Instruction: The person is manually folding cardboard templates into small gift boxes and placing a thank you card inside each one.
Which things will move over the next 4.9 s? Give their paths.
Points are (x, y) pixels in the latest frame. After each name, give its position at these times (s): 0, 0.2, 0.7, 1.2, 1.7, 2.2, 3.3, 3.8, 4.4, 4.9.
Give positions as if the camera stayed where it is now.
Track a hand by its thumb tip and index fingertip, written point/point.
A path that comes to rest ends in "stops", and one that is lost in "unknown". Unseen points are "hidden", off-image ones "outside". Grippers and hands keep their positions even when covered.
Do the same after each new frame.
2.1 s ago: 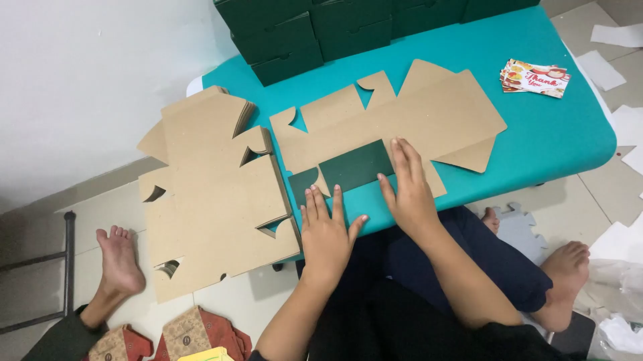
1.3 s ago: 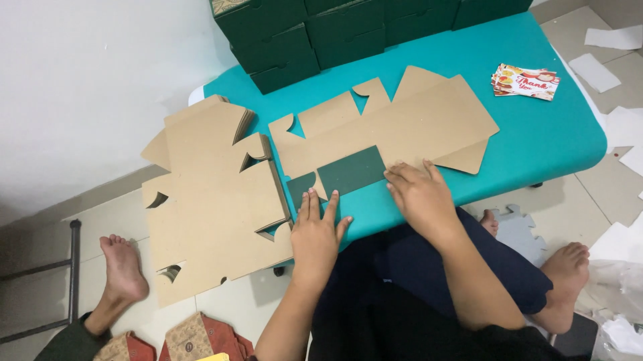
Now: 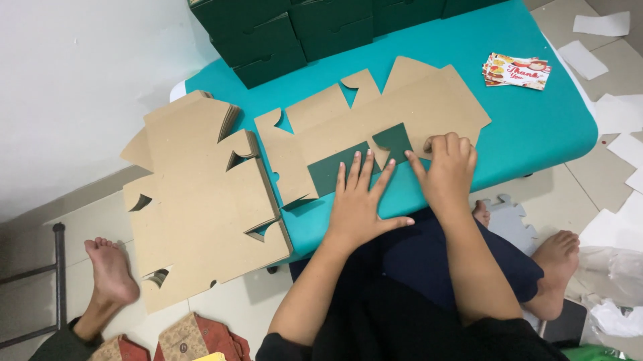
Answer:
left hand: (414, 227)/(391, 160) (412, 223)/(392, 164) (410, 217)/(387, 165) (409, 220)/(385, 163) (409, 220)/(386, 164) (411, 220)/(386, 163) (464, 245)/(471, 229) (444, 174)/(435, 143) (455, 186)/(432, 142) (441, 185)/(438, 169)
right hand: (408, 155)/(428, 152) (411, 155)/(422, 148) (396, 184)/(393, 163) (451, 168)/(472, 146) (415, 159)/(435, 121) (413, 141)/(427, 117) (426, 124)/(434, 144) (441, 105)/(464, 82) (434, 108)/(446, 101) (468, 94)/(451, 80)

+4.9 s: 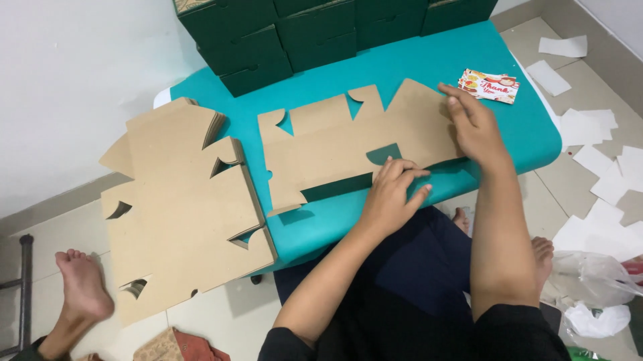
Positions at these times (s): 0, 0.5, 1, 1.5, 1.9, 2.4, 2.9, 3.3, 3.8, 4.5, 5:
green and brown cardboard box template: (364, 140) (375, 161) (401, 149) (366, 140) (355, 142) (359, 134) (358, 136) (360, 136) (365, 128) stops
left hand: (429, 190)/(427, 174) (411, 216)/(414, 199) (382, 199)/(385, 191) (321, 207)/(293, 186) (302, 195)/(274, 173) (310, 198)/(282, 173) (324, 218)/(315, 180) (326, 215)/(319, 183) (339, 210)/(337, 179) (348, 203)/(341, 178) (349, 205)/(340, 178)
right hand: (453, 102)/(438, 89) (449, 134)/(445, 116) (483, 180)/(477, 160) (395, 218)/(385, 196) (341, 217)/(337, 211) (304, 187)/(304, 169) (322, 214)/(312, 191) (331, 225)/(325, 191) (366, 184)/(369, 156) (367, 183)/(364, 172) (376, 208)/(379, 167)

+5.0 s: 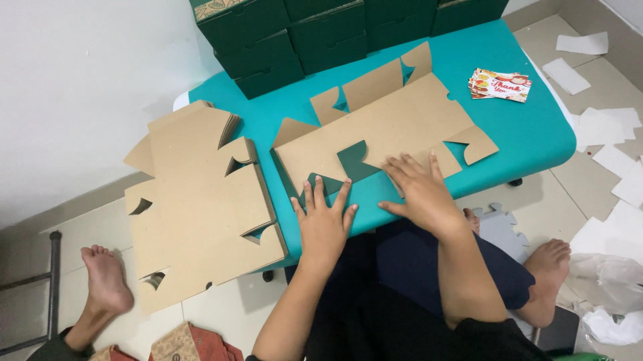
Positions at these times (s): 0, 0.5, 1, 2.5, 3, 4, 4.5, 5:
right hand: (383, 207)/(385, 167) (391, 172)/(406, 143) (418, 153)/(440, 140) (377, 184)/(380, 164) (406, 157)/(413, 141) (471, 146)/(483, 136) (489, 153)/(471, 137) (453, 156)/(469, 144)

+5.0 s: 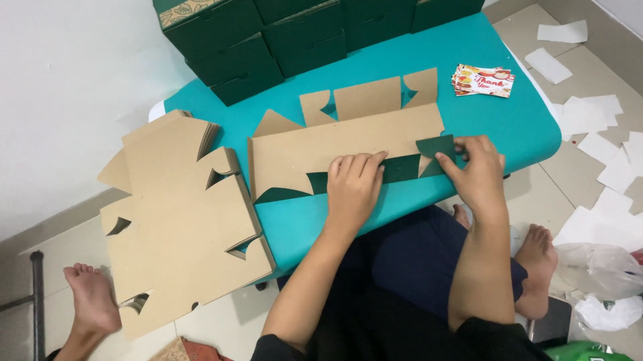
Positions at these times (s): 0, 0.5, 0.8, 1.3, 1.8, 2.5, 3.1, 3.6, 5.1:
green and brown cardboard box template: (352, 140) (348, 144) (345, 142) (344, 141) (337, 146) (335, 147) (335, 146) (338, 142) (339, 139)
left hand: (383, 164)/(385, 151) (381, 164)/(376, 161) (383, 169)/(381, 164) (382, 168)/(383, 161) (381, 168)/(385, 151) (374, 177)/(384, 149) (334, 191)/(329, 179) (350, 176)/(351, 160) (375, 176)/(385, 158)
right hand: (438, 157)/(454, 144) (448, 167)/(438, 162) (415, 156)/(417, 151) (412, 157)/(414, 150) (396, 168)/(391, 161) (385, 170)/(385, 163) (377, 175)/(381, 167) (382, 180)/(381, 165) (382, 180)/(386, 172)

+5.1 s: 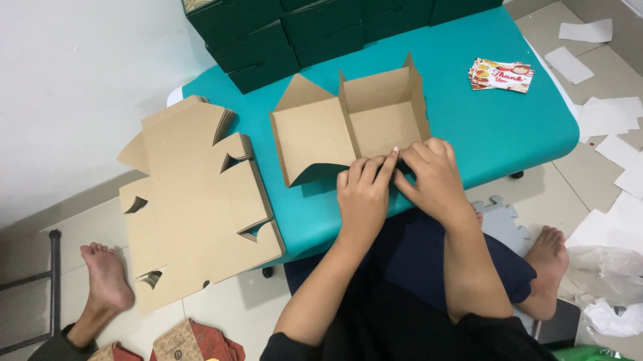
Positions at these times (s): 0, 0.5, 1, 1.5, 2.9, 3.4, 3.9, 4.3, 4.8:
green and brown cardboard box template: (354, 128) (348, 122) (340, 125) (341, 122) (363, 122) stops
left hand: (388, 166)/(399, 148) (379, 172)/(384, 157) (343, 181)/(337, 154) (346, 197)/(361, 182) (331, 189)/(335, 181) (337, 188)/(338, 181) (340, 190)/(341, 183) (338, 190)/(337, 181) (335, 185)/(328, 175)
right hand: (394, 171)/(399, 163) (402, 168)/(401, 150) (435, 136)/(437, 117) (445, 133)/(437, 113) (368, 176)/(366, 172) (364, 170)/(362, 165) (363, 172)/(353, 168) (354, 174)/(341, 170) (354, 174)/(343, 170)

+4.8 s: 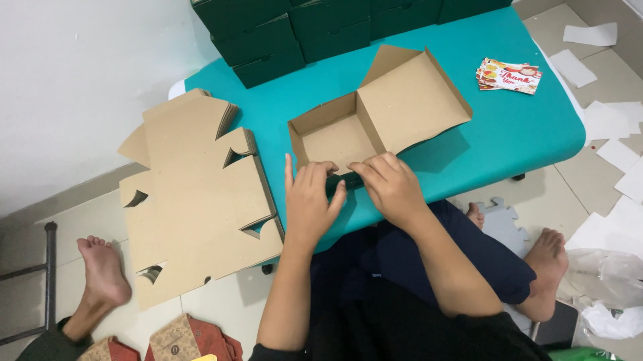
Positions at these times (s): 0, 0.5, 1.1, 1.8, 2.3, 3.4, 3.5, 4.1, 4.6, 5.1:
green and brown cardboard box template: (370, 118) (370, 117) (378, 111) (353, 131) (348, 131) (344, 130) (343, 129) (281, 145) (303, 131) (324, 121)
thank you card: (510, 76) (510, 76) (510, 76) (510, 76) (504, 71) (344, 164) (345, 168) (327, 162) stops
left hand: (342, 181)/(336, 170) (353, 189)/(352, 159) (338, 169)/(315, 135) (317, 155)/(307, 134) (304, 161)/(300, 140) (306, 164)/(304, 143) (303, 165)/(302, 143) (249, 198)/(248, 172) (271, 174)/(270, 151) (278, 164)/(283, 140)
right hand: (362, 170)/(351, 165) (360, 175)/(352, 172) (387, 161)/(379, 165) (416, 140)/(395, 133) (509, 85)/(503, 74) (356, 168)/(361, 167) (354, 176)/(361, 173) (516, 125)/(512, 118) (541, 203)/(557, 210) (396, 171)/(387, 157)

